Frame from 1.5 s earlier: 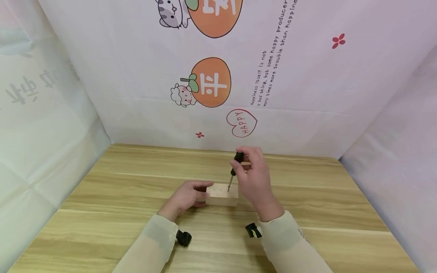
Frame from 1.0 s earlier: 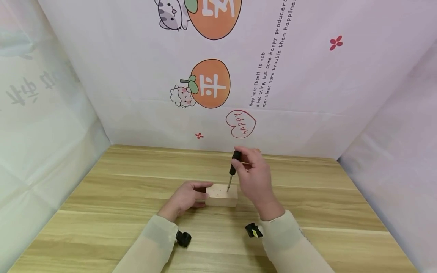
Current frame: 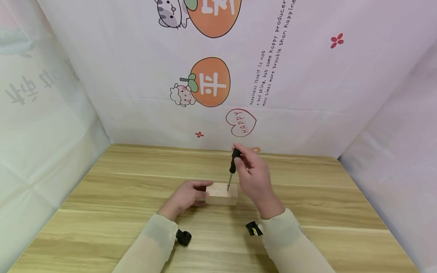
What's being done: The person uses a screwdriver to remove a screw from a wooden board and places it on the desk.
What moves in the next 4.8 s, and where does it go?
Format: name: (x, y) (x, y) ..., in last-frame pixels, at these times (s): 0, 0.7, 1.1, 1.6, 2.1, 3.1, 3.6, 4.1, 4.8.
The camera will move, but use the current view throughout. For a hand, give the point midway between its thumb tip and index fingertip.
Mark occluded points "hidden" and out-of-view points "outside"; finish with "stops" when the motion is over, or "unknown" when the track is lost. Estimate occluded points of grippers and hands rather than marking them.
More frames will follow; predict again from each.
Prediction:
black-handled screwdriver: (233, 168) (234, 167) (234, 167) (235, 168) (233, 167) (253, 159) (296, 184) (303, 223) (302, 234)
right hand: (237, 152) (239, 152) (238, 153) (239, 153) (238, 151) (268, 142) (306, 168) (303, 198) (298, 209)

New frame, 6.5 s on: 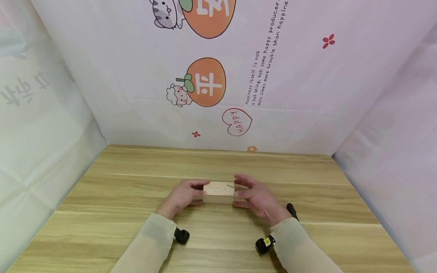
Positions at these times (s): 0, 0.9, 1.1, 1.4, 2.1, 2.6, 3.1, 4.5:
small metal screw: (231, 186) (231, 186) hidden hidden hidden hidden (225, 170) (179, 212)
left hand: (213, 188) (222, 176) (235, 179) (241, 182) (241, 184) (241, 181) (229, 169) (182, 212)

